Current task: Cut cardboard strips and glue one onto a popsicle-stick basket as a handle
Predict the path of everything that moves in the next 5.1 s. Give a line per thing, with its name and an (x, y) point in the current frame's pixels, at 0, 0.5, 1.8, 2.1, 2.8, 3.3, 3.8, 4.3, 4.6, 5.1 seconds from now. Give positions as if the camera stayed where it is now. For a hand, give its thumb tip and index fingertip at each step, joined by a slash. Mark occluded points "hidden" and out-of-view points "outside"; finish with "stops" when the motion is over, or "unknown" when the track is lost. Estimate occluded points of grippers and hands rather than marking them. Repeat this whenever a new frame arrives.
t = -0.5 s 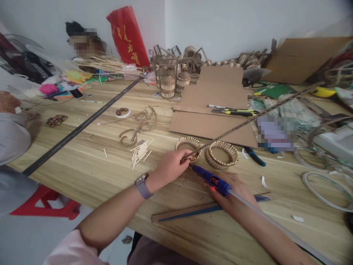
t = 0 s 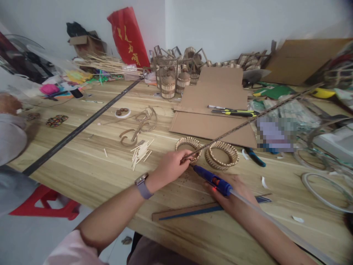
long brown cardboard strip: (249, 121) (248, 122) (182, 87) (275, 76) (251, 79) (239, 84) (230, 83) (226, 82) (225, 81) (223, 86)
blue hot glue gun: (217, 183) (218, 182) hidden (282, 169) stops
left hand: (188, 160)/(193, 157) (188, 159)/(193, 156) (186, 146)/(191, 149) (205, 162)/(200, 172) (188, 169)/(190, 157) (190, 168)/(189, 159) (191, 166)/(188, 164) (190, 164)/(186, 165) stops

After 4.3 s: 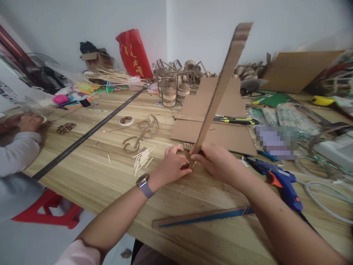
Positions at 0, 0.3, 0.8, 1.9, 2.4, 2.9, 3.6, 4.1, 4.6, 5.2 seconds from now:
long brown cardboard strip: (217, 97) (216, 97) (214, 100) (208, 106) (211, 108) (213, 113) (208, 118) (208, 118) (208, 118) (192, 131)
round stick-and-cardboard basket: (186, 155) (186, 155) (185, 156) (189, 163) (188, 162) (188, 162) (188, 162) (188, 162) (189, 164) (190, 166)
curled thin cardboard strip: (132, 144) (132, 144) (132, 144) (132, 144) (132, 144) (139, 141) (131, 150) (121, 159) stops
curled thin cardboard strip: (151, 125) (151, 125) (151, 125) (151, 125) (151, 125) (149, 125) (145, 124) (175, 132) (178, 134) (178, 133)
left hand: (190, 171)/(186, 172) (190, 171)/(185, 172) (190, 173)/(185, 169) (190, 183)/(187, 175) (174, 147)/(171, 144) (148, 133)/(145, 129) (139, 121)/(140, 123) (170, 128)/(170, 129) (193, 146)/(190, 145) (193, 153)/(194, 149)
right hand: (195, 155)/(192, 157) (195, 155)/(191, 159) (195, 156)/(190, 160) (190, 166)/(187, 169) (195, 165)/(191, 170) (196, 168)/(193, 171) (209, 165)/(209, 168) (216, 160)/(216, 164) (200, 157)/(198, 159) (199, 144)/(185, 135)

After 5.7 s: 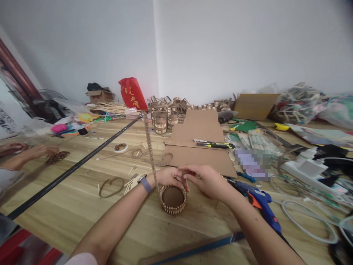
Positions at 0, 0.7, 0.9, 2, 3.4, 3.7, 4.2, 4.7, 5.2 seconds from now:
long brown cardboard strip: (151, 156) (155, 152) (157, 150) (163, 149) (177, 143) (178, 145) (170, 154) (173, 153) (174, 149)
round stick-and-cardboard basket: (173, 199) (174, 199) (174, 198) (178, 197) (182, 207) (182, 208) (182, 205) (187, 207) (186, 206)
round stick-and-cardboard basket: (205, 178) (205, 178) (205, 178) (211, 188) (184, 188) (184, 189) (184, 189) (188, 194) (188, 192)
short narrow cardboard piece: hidden (189, 183) (188, 186) (198, 169) stops
left hand: (186, 193)/(186, 191) (151, 167)/(163, 166) (172, 220)/(164, 180) (176, 210)/(170, 199) (181, 211)/(175, 184) (181, 211)/(175, 183) (185, 215)/(179, 177) (188, 220)/(184, 175) (187, 219)/(175, 168)
right hand: (185, 176)/(176, 172) (191, 183)/(191, 182) (191, 184)/(191, 184) (202, 175)/(193, 168) (191, 197)/(190, 204) (190, 199)/(187, 205) (200, 198)/(192, 194) (210, 202)/(201, 189) (222, 238)/(225, 248)

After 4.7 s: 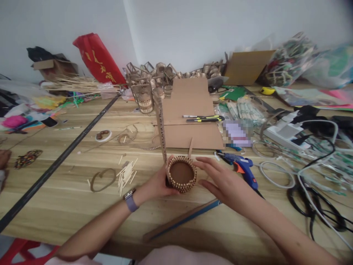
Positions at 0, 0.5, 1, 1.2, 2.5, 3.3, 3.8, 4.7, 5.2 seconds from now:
long brown cardboard strip: (162, 136) (162, 133) (160, 137) (161, 134) (170, 140) (178, 141) (182, 145) (168, 142) (169, 137)
round stick-and-cardboard basket: (181, 186) (180, 187) (181, 185) (180, 185) (185, 185) (186, 184) (186, 184) (192, 181) (190, 181)
round stick-and-cardboard basket: (181, 173) (181, 173) (182, 173) (181, 172) (186, 176) (188, 174) (189, 175) (191, 170) (191, 169)
cardboard strip with blue tape: (190, 215) (192, 211) (197, 205) stops
short narrow cardboard piece: (190, 147) (190, 147) (190, 147) (190, 147) (190, 147) (191, 139) (199, 137) stops
left hand: (182, 195)/(176, 156) (182, 197)/(166, 150) (186, 195)/(167, 150) (186, 194)/(167, 150) (189, 198)/(176, 154) (188, 198)/(176, 154) (185, 195)/(184, 164) (191, 191)/(179, 155) (186, 187)/(173, 155)
right hand: (202, 179)/(193, 169) (212, 201)/(214, 207) (195, 186)/(191, 166) (195, 186)/(190, 166) (196, 191)/(191, 179) (196, 143)/(192, 141) (204, 196)/(196, 181) (200, 185)/(196, 172) (199, 184)/(197, 172)

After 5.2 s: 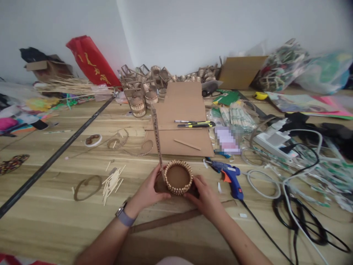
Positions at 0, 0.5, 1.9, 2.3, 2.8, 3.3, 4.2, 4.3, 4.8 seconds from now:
long brown cardboard strip: (158, 144) (154, 137) (181, 148) (178, 151) (181, 153) (177, 158) (182, 158) (185, 158) (187, 157)
round stick-and-cardboard basket: (176, 190) (175, 188) (179, 194) (177, 197) (176, 199) (166, 206) stops
round stick-and-cardboard basket: (178, 177) (178, 177) (179, 183) (170, 191) (173, 188) (155, 200) stops
left hand: (172, 196)/(162, 162) (170, 192)/(160, 161) (173, 204)/(172, 175) (170, 197)/(165, 166) (173, 199)/(173, 179) (156, 194)/(179, 171) (169, 197)/(184, 198) (169, 196)/(185, 196) (172, 193)/(186, 194)
right hand: (186, 193)/(185, 180) (185, 193)/(183, 178) (190, 191)/(186, 183) (227, 184)/(176, 171) (200, 178)/(154, 175) (196, 177)/(152, 178) (164, 190)/(164, 180) (162, 186)/(170, 187) (164, 181)/(172, 192)

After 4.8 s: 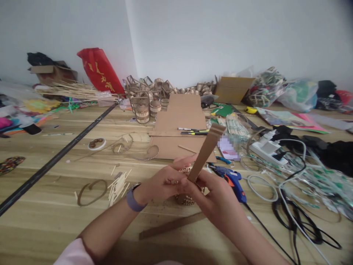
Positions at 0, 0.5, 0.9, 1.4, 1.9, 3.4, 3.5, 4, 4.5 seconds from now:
long brown cardboard strip: (202, 158) (202, 156) (198, 158) (197, 159) (194, 163) (184, 165) stops
right hand: (183, 179)/(189, 190) (184, 176)/(181, 182) (184, 171)/(181, 177) (184, 170)/(179, 178) (200, 178)/(192, 179) (195, 189)/(195, 189) stops

